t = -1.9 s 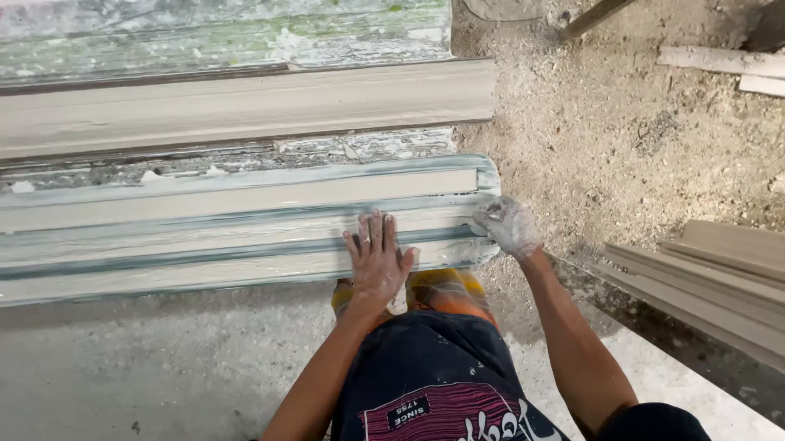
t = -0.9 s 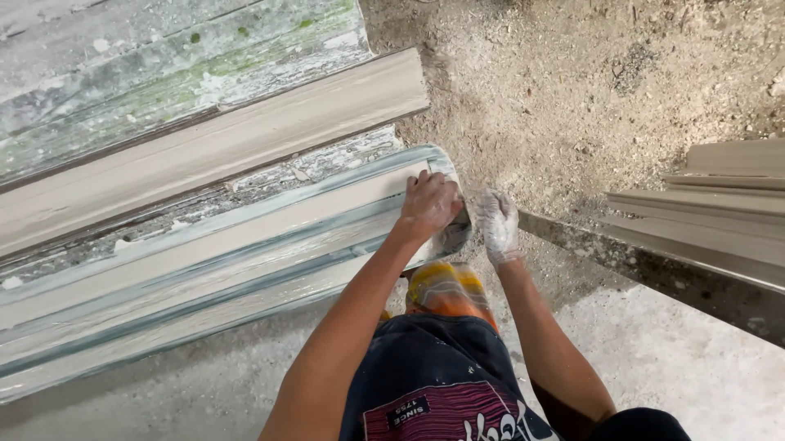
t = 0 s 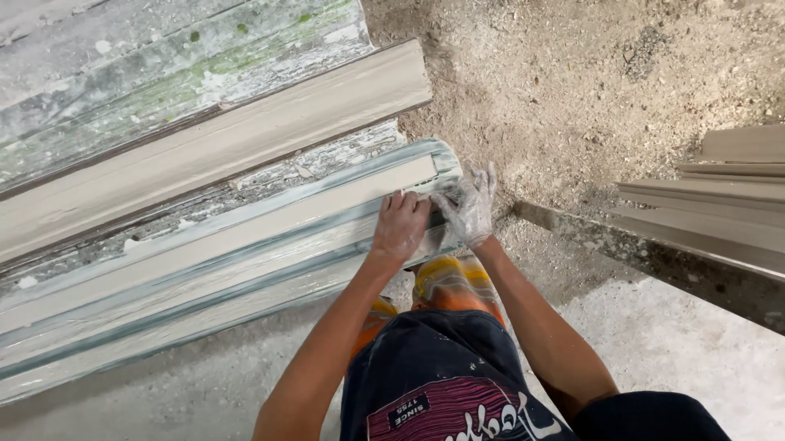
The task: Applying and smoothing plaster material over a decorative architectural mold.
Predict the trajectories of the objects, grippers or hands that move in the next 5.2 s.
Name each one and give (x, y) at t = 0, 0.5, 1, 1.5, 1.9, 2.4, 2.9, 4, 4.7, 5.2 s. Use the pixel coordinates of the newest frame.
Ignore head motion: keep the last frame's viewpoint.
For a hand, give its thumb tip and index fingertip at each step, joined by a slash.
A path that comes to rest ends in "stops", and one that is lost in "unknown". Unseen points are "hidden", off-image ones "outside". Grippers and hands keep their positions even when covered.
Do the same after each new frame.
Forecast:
first bundle of white fiberglass strands: (245, 274) (229, 274) (229, 274) (229, 274) (229, 274) hidden hidden hidden hidden hidden
left hand: (427, 206)/(425, 203) (420, 232)/(419, 198) (419, 221)/(421, 189) (406, 234)/(398, 203) (345, 257)/(326, 229) (236, 282)/(207, 262) (101, 305)/(63, 290) (49, 344)/(33, 326) outside outside
right hand: (432, 195)/(441, 185) (429, 216)/(455, 184) (432, 223)/(433, 190) (425, 231)/(433, 195) (370, 255)/(378, 216) (253, 292)/(249, 254) (150, 308)/(141, 273) (70, 346)/(65, 317) outside outside

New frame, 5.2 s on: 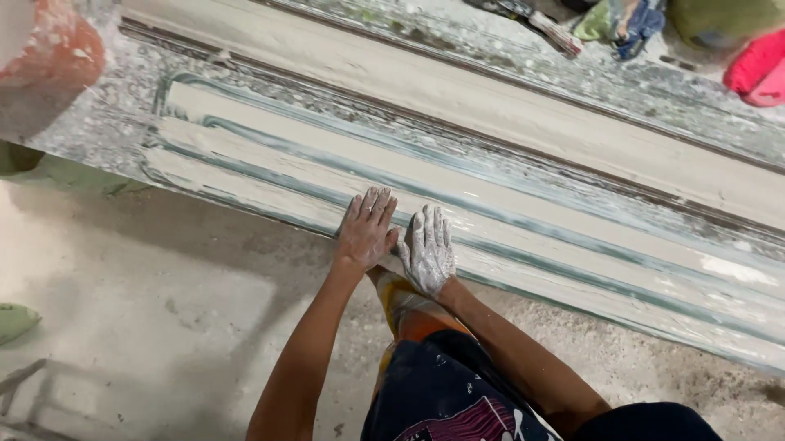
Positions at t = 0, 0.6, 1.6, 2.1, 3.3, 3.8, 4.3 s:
left hand: (400, 228)/(396, 197) (257, 185)/(253, 154) (132, 159)/(142, 140) (118, 129)/(162, 140) unknown
right hand: (398, 243)/(419, 212) (273, 208)/(298, 176) (237, 143)/(230, 138) (145, 76)/(169, 85) unknown

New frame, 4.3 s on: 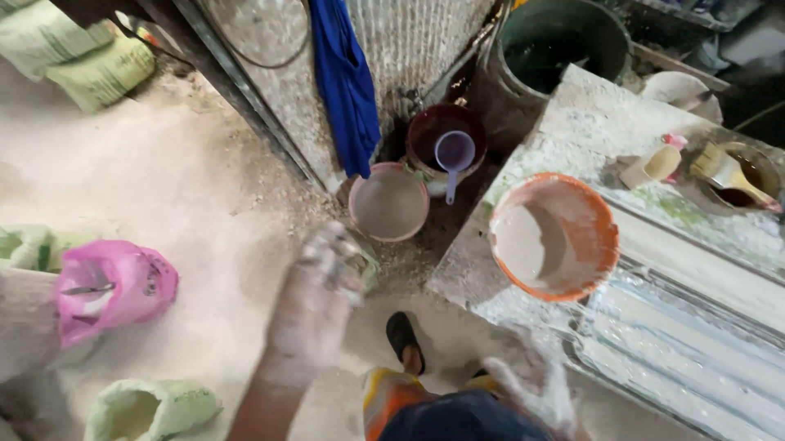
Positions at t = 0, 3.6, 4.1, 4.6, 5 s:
second bundle of white fiberglass strands: (429, 312) (702, 415) outside outside outside
right hand: (491, 368)/(496, 330) outside outside outside outside

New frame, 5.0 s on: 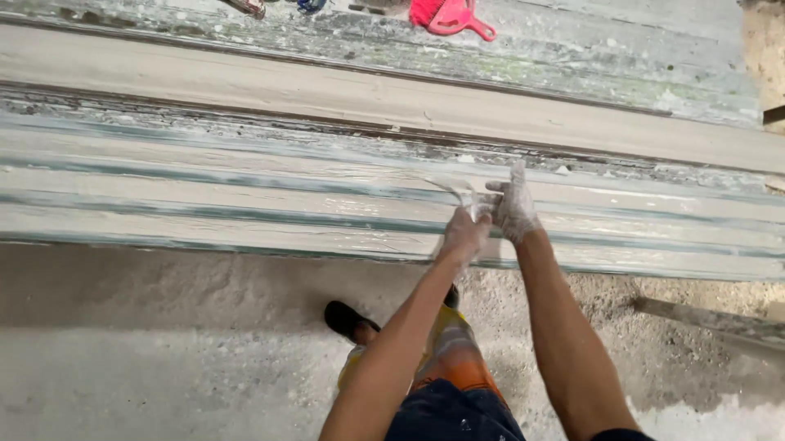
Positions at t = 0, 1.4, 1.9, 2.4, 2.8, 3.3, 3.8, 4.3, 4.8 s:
second bundle of white fiberglass strands: (392, 181) (557, 213) (732, 211) (749, 215) (750, 213) (772, 207) (773, 211) (760, 211) (778, 212)
left hand: (490, 218)/(470, 220) (558, 200)/(557, 196) (691, 259)/(665, 251) (713, 252)/(694, 230) (773, 262)/(753, 237) outside outside (771, 250)/(756, 247) outside

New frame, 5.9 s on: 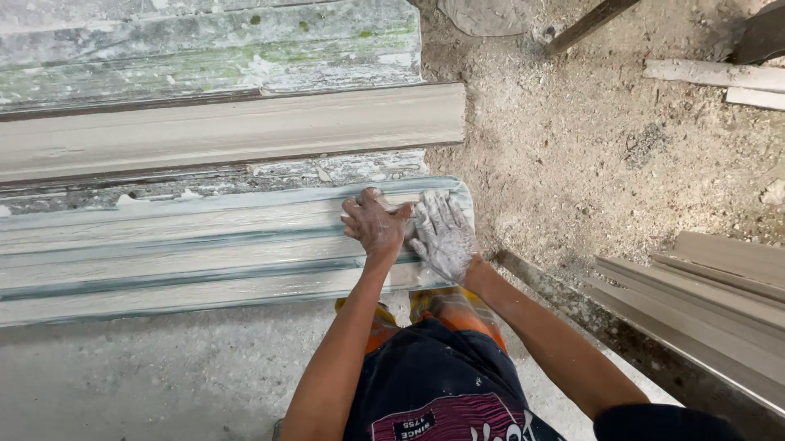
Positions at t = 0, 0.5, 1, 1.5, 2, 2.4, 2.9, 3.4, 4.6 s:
left hand: (416, 203)/(372, 193) (339, 211)/(301, 208) (370, 229)/(355, 200) (242, 240)/(218, 213) (80, 243)/(49, 217) outside outside outside outside
right hand: (412, 240)/(418, 208) (407, 242)/(419, 203) (389, 237)/(408, 201) (277, 252)/(296, 214) (96, 258)/(116, 215) outside outside outside outside

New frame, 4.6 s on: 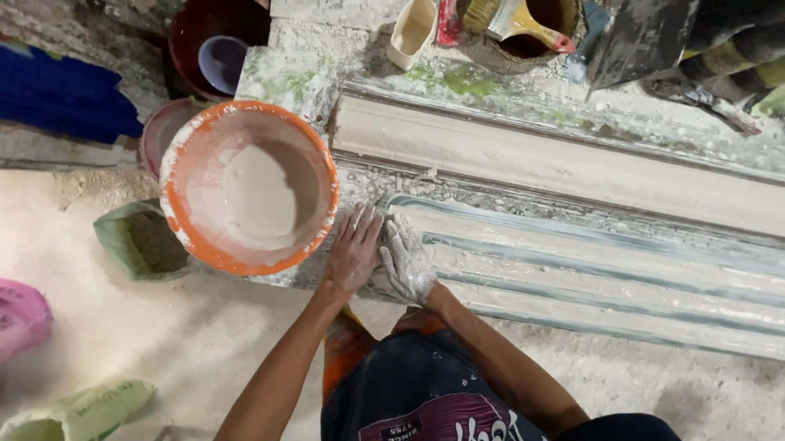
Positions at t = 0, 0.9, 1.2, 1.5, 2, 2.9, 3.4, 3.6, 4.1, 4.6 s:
thin copper wire loop: hidden hidden hidden outside outside outside outside outside (376, 136) (477, 150)
left hand: (375, 241)/(381, 219) (173, 301)/(151, 284) (70, 219)/(37, 207) outside outside outside outside outside (374, 126)/(385, 128) (463, 143)/(452, 148)
right hand: (383, 251)/(391, 224) (433, 242)/(434, 229) (430, 243)/(444, 223) (439, 263)/(451, 252) (443, 278)/(451, 271) (410, 263)/(418, 259) (411, 264)/(416, 259) (409, 266)/(415, 259) (430, 282)/(437, 278) (487, 344)/(488, 339)

